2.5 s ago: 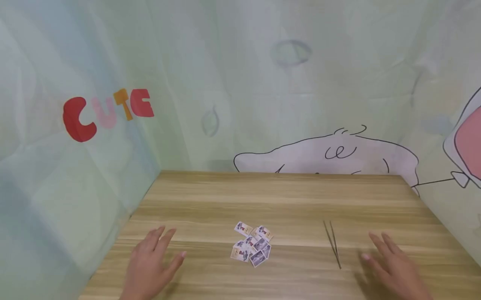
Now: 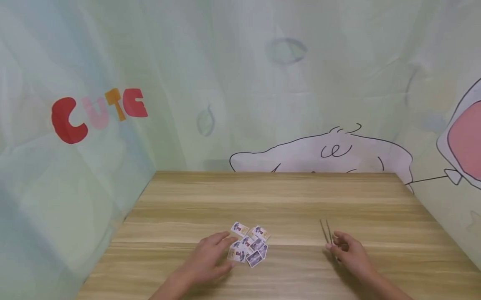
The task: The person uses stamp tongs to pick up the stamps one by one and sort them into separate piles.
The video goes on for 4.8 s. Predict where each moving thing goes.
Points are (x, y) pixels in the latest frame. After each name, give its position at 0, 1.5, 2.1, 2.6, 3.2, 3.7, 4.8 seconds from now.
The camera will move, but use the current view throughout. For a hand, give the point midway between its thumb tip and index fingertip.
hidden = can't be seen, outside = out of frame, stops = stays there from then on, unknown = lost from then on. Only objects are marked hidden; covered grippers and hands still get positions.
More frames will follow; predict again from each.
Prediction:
left hand: (227, 249) (243, 248) (248, 251) (250, 247) stops

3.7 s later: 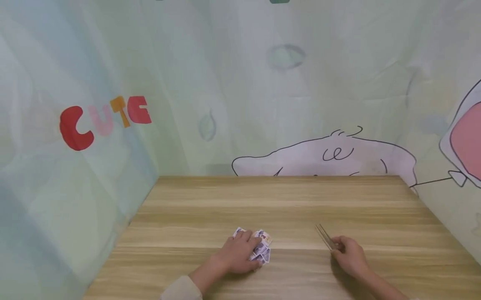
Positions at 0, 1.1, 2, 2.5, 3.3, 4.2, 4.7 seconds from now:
metal stamp tongs: (329, 242) (329, 243) (321, 248) (307, 248) (293, 246) (286, 241) (285, 240)
right hand: (323, 245) (324, 246) (316, 250) (302, 249) (288, 246) (281, 243) (280, 241)

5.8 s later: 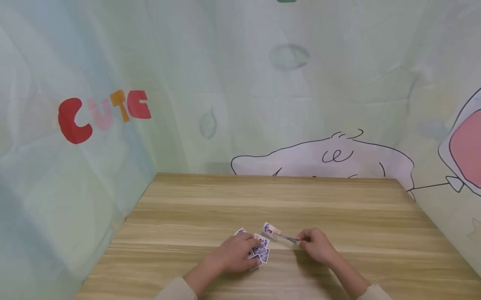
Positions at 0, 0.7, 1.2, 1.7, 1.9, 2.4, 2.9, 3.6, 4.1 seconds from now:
metal stamp tongs: (293, 239) (292, 231) (289, 226) (284, 215) (284, 213) (280, 209) (279, 208) (282, 213) (284, 223)
white and orange stamp: (271, 231) (270, 226) (268, 220) (266, 209) (265, 206) stops
left hand: (251, 249) (251, 262) stops
right hand: (288, 241) (288, 233) (284, 228) (280, 218) (278, 215) (275, 212) (274, 211) (277, 217) (279, 225)

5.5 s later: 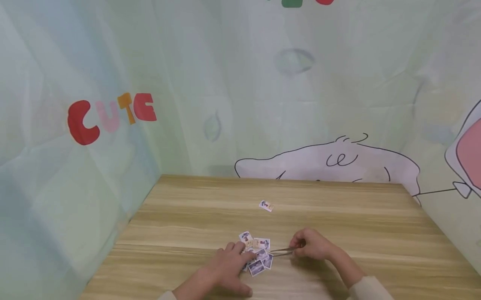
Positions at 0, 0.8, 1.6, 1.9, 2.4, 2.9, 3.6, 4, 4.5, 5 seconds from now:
metal stamp tongs: (286, 251) (281, 249) (280, 248) (285, 249) (293, 251) (306, 247) (321, 240) (324, 233) (327, 228) (330, 224)
dark purple stamp: (262, 254) (262, 254) (262, 253) (264, 254) (272, 253) (285, 246) (300, 236) (305, 227) (309, 219) (313, 217)
left hand: (246, 271) (246, 270) (247, 271) (248, 267) (246, 264) (241, 255) (247, 259) (246, 263) stops
right hand: (283, 250) (276, 248) (276, 248) (280, 249) (288, 252) (301, 246) (314, 240) (318, 236) (321, 229) (324, 226)

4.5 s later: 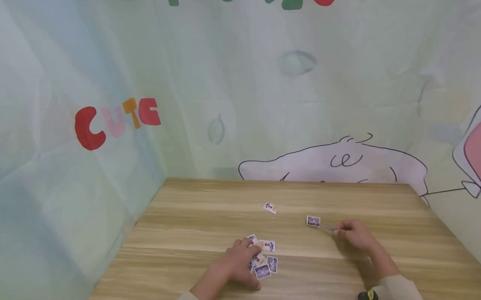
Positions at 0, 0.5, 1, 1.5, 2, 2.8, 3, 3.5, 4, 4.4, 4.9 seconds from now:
metal stamp tongs: (332, 229) (335, 226) (336, 224) (336, 224) (337, 224) (335, 224) (332, 227) (330, 227) (326, 229) (322, 228) (316, 226)
right hand: (326, 231) (329, 228) (329, 226) (328, 227) (332, 227) (330, 226) (327, 227) (325, 229) (318, 230) (315, 228) (310, 228)

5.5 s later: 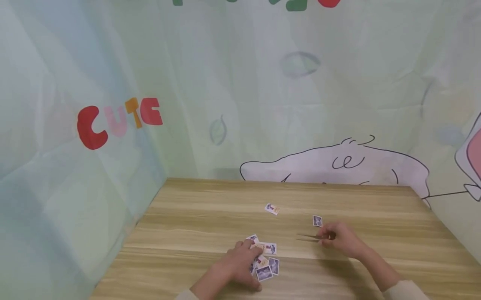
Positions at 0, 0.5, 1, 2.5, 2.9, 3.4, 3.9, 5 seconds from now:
metal stamp tongs: (314, 238) (307, 246) (300, 248) (294, 245) (295, 241) (298, 234) (300, 226) (291, 219)
white and orange stamp: (268, 248) (268, 248) (268, 248) (271, 242) (273, 237) (276, 229) (279, 219) (274, 212)
left hand: (252, 267) (253, 267) (253, 267) (248, 258) (242, 251) (236, 251) stops
right hand: (308, 238) (300, 245) (294, 247) (289, 244) (289, 241) (292, 235) (293, 226) (285, 220)

